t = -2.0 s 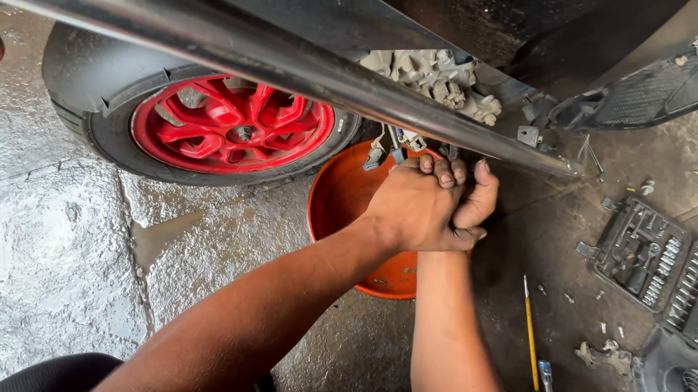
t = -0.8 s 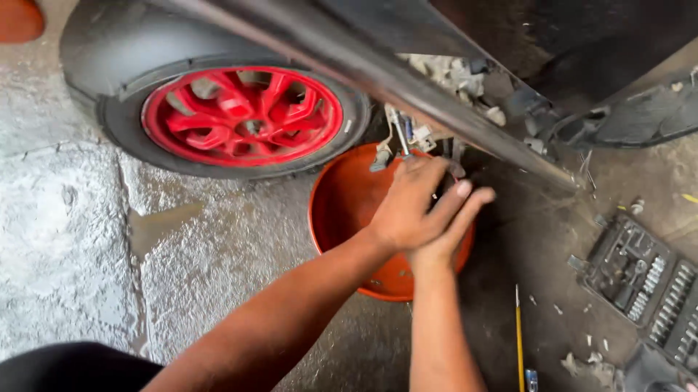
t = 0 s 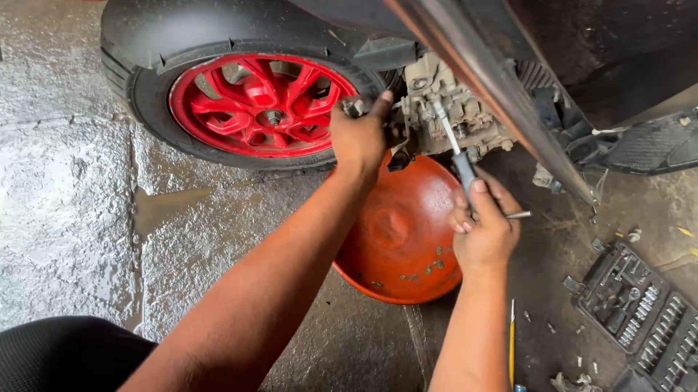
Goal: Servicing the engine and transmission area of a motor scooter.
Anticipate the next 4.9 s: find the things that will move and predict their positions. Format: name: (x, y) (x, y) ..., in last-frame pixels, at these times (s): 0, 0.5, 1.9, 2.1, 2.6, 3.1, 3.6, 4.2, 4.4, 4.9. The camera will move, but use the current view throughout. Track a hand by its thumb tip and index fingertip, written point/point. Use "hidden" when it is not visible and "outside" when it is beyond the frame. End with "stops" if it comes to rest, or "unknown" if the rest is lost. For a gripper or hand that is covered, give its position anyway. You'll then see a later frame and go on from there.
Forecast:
small T-handle socket driver with black grip: (464, 169) (451, 152) (508, 153) (519, 171) (504, 149) (490, 129) (514, 125) (539, 159) (545, 158) (549, 158)
left hand: (384, 90)/(360, 100) (399, 84)/(409, 153) (494, 140)/(487, 116) (514, 155)/(511, 144) (598, 206)/(592, 156) (547, 156)/(512, 149) (497, 171)/(521, 158) (609, 214)/(575, 188) (615, 211)/(579, 165) (608, 176)/(563, 177)
right hand: (476, 184)/(470, 170) (468, 167)/(442, 154) (484, 167)/(482, 142) (495, 173)/(489, 156) (479, 194)/(475, 164) (461, 204)/(490, 152) (512, 188)/(532, 165) (504, 196)/(508, 172) (512, 198)/(512, 186) (512, 207)/(539, 172)

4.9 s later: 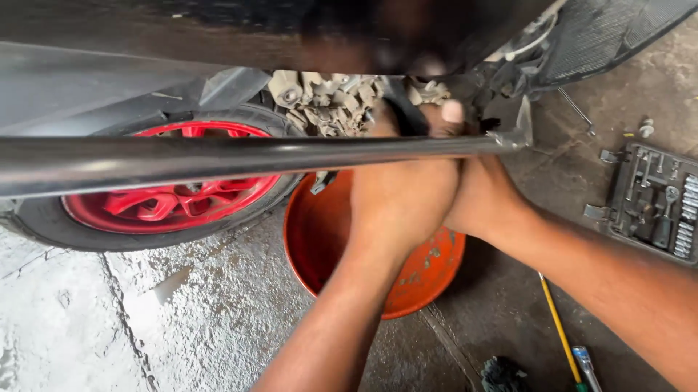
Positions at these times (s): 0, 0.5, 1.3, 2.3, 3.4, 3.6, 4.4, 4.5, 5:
small T-handle socket driver with black grip: (406, 113) (400, 120) (446, 132) (438, 144) (428, 142) (430, 141) (425, 143) (424, 145) (408, 153)
left hand: (460, 110)/(435, 125) (385, 161)/(417, 148) (522, 177)/(431, 118) (524, 196)/(507, 173) (478, 155)/(404, 132) (496, 160)/(431, 149) (475, 165)/(425, 126) (480, 162)/(425, 128) (434, 175)/(410, 141)
right hand: (405, 181)/(414, 130) (429, 169)/(433, 156) (429, 185)/(420, 165) (410, 197)/(411, 178) (421, 209)/(422, 179) (412, 201)/(412, 190) (412, 203)/(418, 176) (413, 207)/(418, 178) (437, 200)/(430, 188)

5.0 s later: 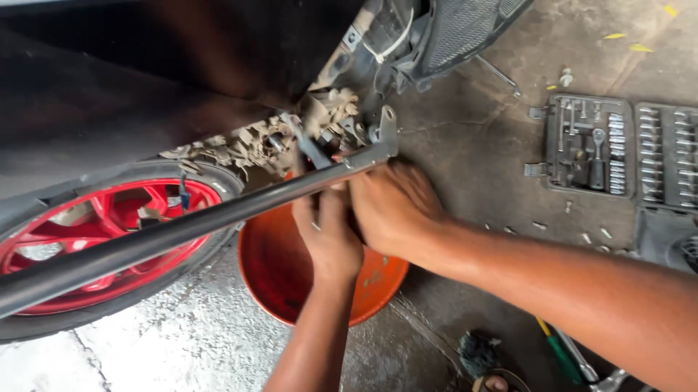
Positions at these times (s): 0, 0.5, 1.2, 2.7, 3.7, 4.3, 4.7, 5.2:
small T-handle socket driver with black grip: (313, 152) (342, 146) (339, 146) (339, 143) (333, 174) (341, 162) stops
left hand: (330, 171)/(310, 141) (394, 172)/(325, 138) (403, 160)/(379, 142) (384, 151)/(339, 131) (339, 188)/(323, 166) (394, 197)/(379, 180) (374, 173)/(353, 164) (363, 174)/(362, 174)
right hand: (363, 189)/(358, 177) (355, 190)/(343, 180) (354, 210)/(355, 187) (362, 201)/(359, 182) (356, 212)/(354, 196) (359, 208)/(347, 181) (349, 210)/(348, 184) (355, 197)/(345, 188)

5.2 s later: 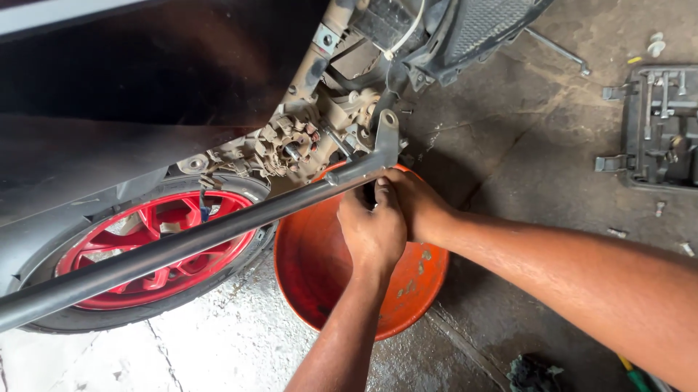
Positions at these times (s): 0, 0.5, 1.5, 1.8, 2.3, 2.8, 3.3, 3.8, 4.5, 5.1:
small T-handle socket driver with black grip: (358, 166) (345, 173) (362, 194) (369, 187) (355, 156) (314, 137) (362, 117) (336, 152) (319, 135) (327, 139)
left hand: (380, 180)/(381, 179) (356, 199)/(370, 178) (349, 170)/(350, 168) (350, 163)/(350, 156) (329, 134)/(319, 121) (325, 135)/(300, 142) (363, 148)/(355, 124) (326, 172)/(327, 154) (330, 151)/(322, 158) (336, 158)/(361, 150)
right hand: (375, 200)/(365, 191) (378, 205)/(382, 203) (351, 217)/(356, 188) (357, 211)/(360, 198) (361, 179)/(360, 177) (355, 162)/(343, 159) (379, 140)/(387, 120) (365, 170)/(366, 146) (357, 144)/(354, 148) (346, 165)/(348, 140)

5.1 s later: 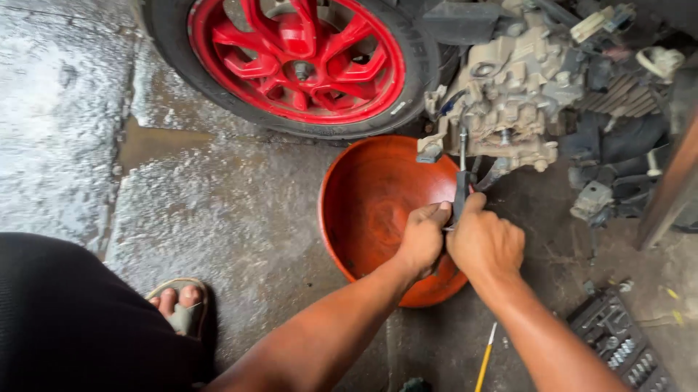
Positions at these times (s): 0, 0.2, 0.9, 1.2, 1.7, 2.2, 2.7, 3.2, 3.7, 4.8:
small T-handle socket driver with black grip: (461, 191) (455, 195) (452, 188) (472, 207) (455, 255) (511, 208) (516, 162) (498, 172) (464, 327) (494, 379)
left hand: (452, 206)/(465, 219) (458, 210)/(469, 199) (497, 236)/(445, 194) (470, 231)/(476, 232) (464, 230)/(470, 243) (559, 143)/(545, 114) (567, 120)/(563, 112) (532, 109)/(533, 116) (480, 260)/(484, 273) outside
right hand: (456, 218)/(473, 208) (461, 227)/(474, 223) (448, 225)/(447, 214) (475, 245)/(496, 227) (447, 279)/(457, 259) (545, 217)/(534, 185) (555, 193)/(543, 190) (508, 243)/(547, 179) (447, 382)/(457, 368) outside

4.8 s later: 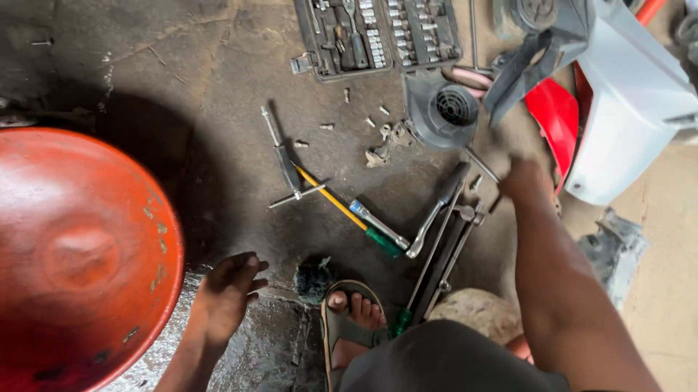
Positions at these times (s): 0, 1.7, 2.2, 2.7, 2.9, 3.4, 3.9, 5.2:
long steel T-handle socket wrench: (476, 76) (476, 76) (370, 152) hidden hidden hidden hidden hidden
right hand: (507, 179)/(510, 155) (457, 29)/(461, 25) unknown

